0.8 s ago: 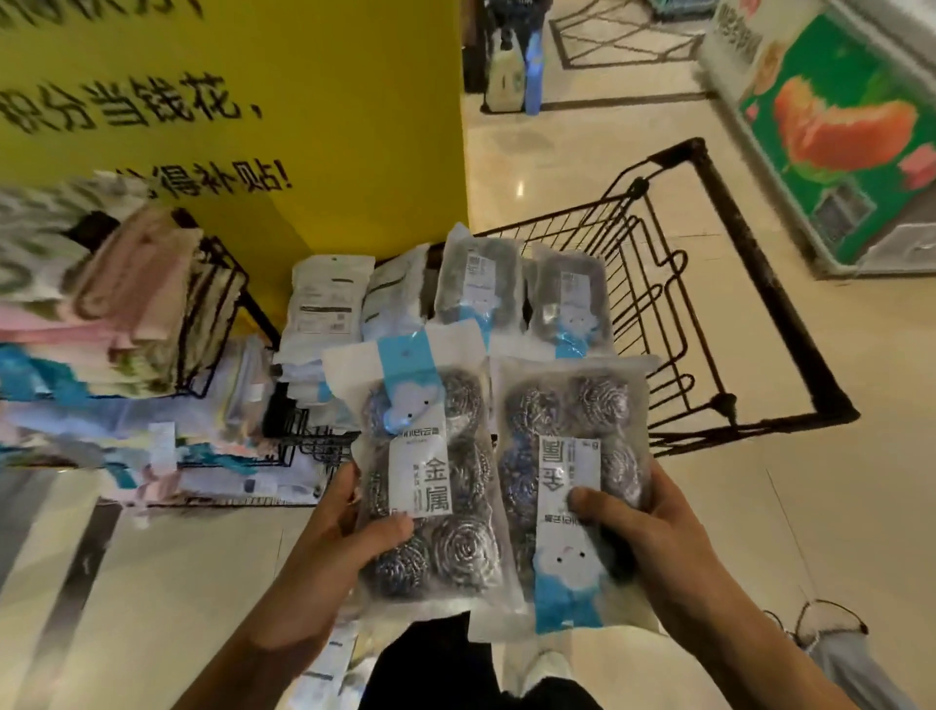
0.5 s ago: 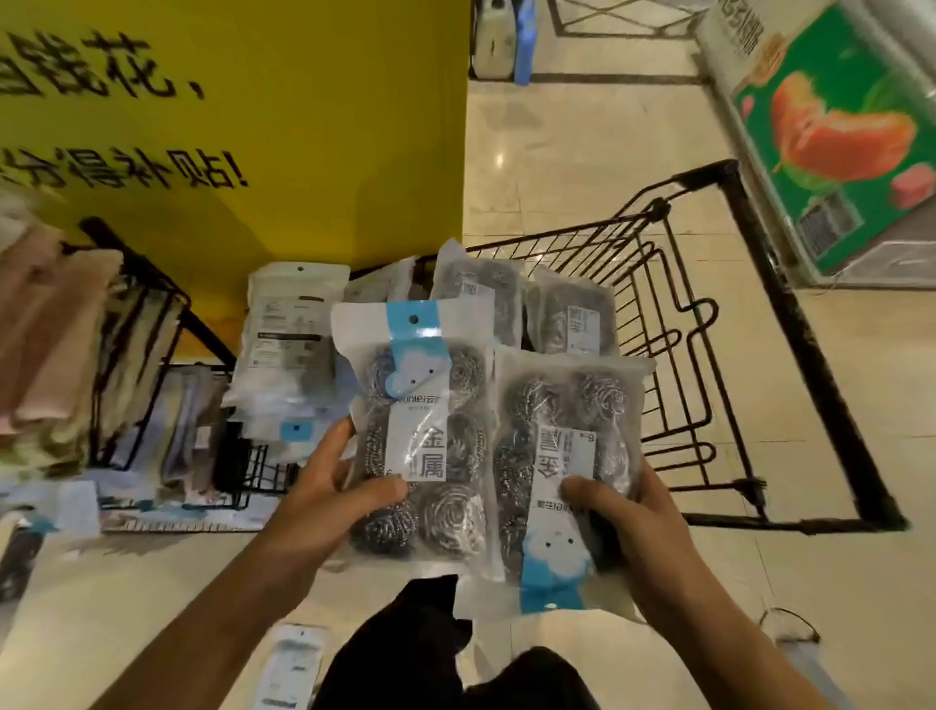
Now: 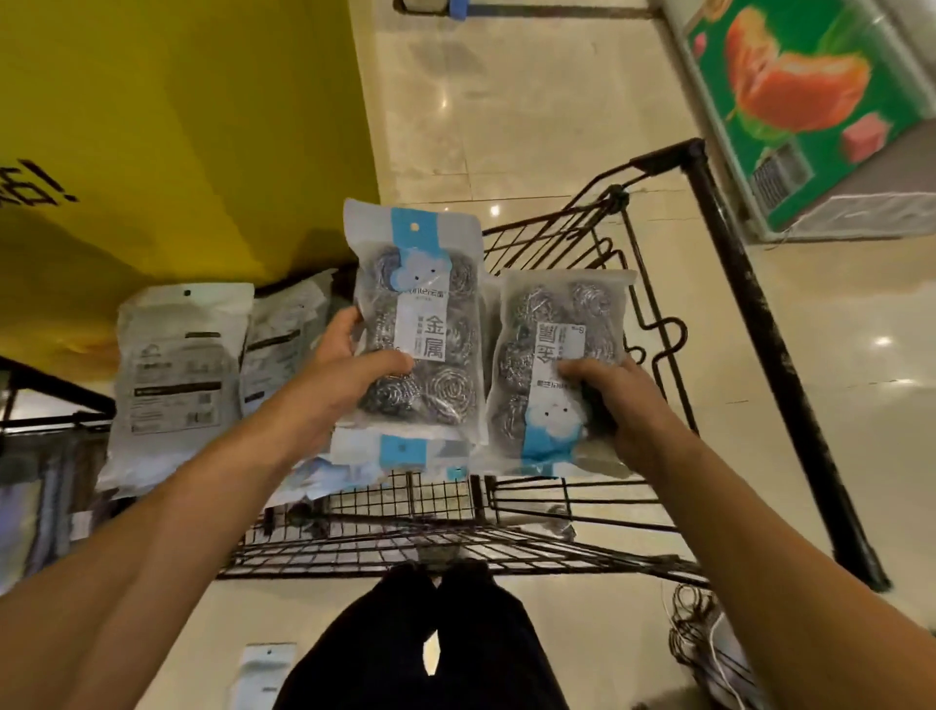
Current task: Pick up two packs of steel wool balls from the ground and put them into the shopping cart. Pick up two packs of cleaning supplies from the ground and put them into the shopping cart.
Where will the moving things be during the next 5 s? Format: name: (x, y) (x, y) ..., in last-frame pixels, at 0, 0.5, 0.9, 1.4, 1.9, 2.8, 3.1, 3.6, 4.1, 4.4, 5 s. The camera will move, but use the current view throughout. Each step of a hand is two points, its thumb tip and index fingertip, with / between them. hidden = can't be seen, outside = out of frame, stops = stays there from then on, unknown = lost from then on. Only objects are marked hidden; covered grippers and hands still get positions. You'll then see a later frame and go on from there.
steel wool pack with blue label: (557, 370) (534, 360) (536, 364) stops
left hand: (412, 365)/(388, 319) (414, 357)/(380, 303) (388, 370)/(352, 317) (256, 505)/(262, 488) outside outside outside outside outside outside outside
right hand: (558, 375)/(565, 353) (534, 357)/(569, 338) (571, 393)/(596, 372) (556, 469)/(557, 468) (397, 660)/(398, 663) outside outside outside outside outside outside

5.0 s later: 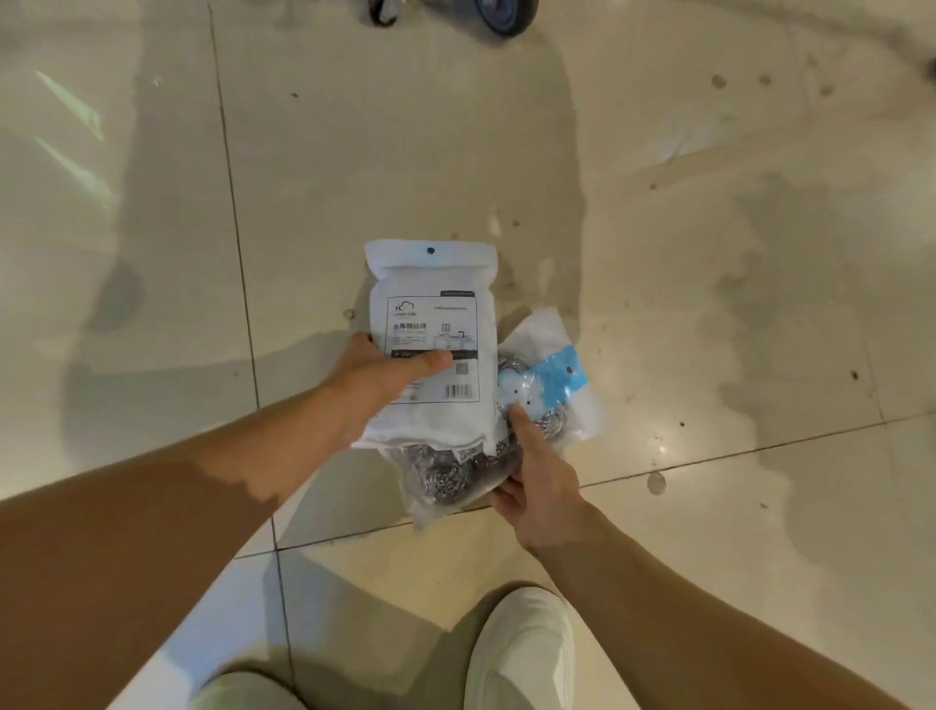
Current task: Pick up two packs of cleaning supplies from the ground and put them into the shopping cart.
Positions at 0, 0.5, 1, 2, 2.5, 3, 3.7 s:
white pack with printed label: (430, 347) (354, 418) hidden hidden hidden hidden hidden
steel wool pack with blue label: (500, 422) (553, 511) hidden hidden hidden hidden hidden
left hand: (457, 365)/(433, 350) (366, 478)/(357, 413) unknown
right hand: (502, 403)/(501, 424) (565, 511)/(566, 486) unknown

